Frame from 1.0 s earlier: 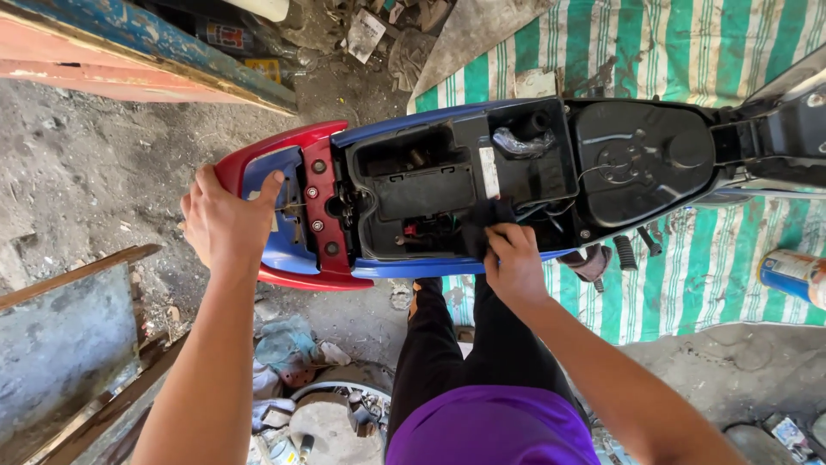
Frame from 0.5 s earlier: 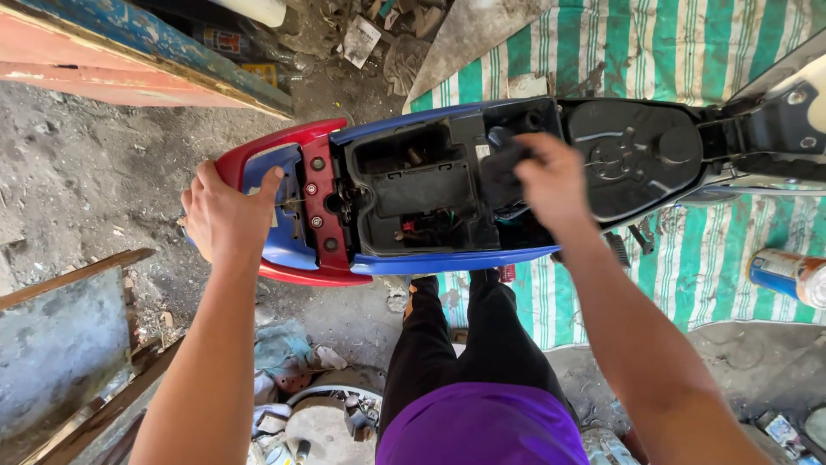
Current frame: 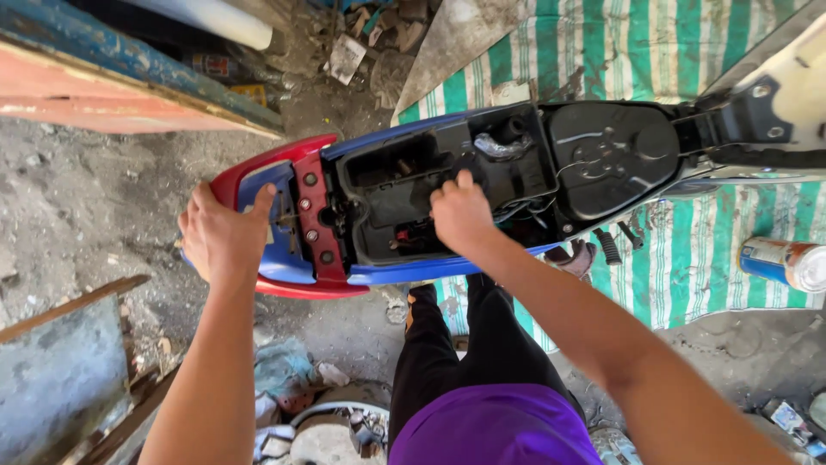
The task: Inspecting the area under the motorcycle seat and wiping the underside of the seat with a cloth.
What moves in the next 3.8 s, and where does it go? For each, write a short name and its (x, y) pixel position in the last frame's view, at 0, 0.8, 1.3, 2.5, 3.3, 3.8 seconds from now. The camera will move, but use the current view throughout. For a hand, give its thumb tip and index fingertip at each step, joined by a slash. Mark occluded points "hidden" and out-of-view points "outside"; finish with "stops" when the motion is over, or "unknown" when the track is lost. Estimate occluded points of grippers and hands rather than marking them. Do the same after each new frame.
black cloth: (467, 178) (477, 185) (641, 387) (774, 446) outside outside
left hand: (274, 192)/(205, 189) (257, 188)/(193, 195) (245, 168)/(181, 180) (779, 441)/(757, 405) outside outside
right hand: (433, 217)/(442, 198) (474, 199)/(487, 202) (643, 396)/(635, 400) outside/(795, 450) outside outside

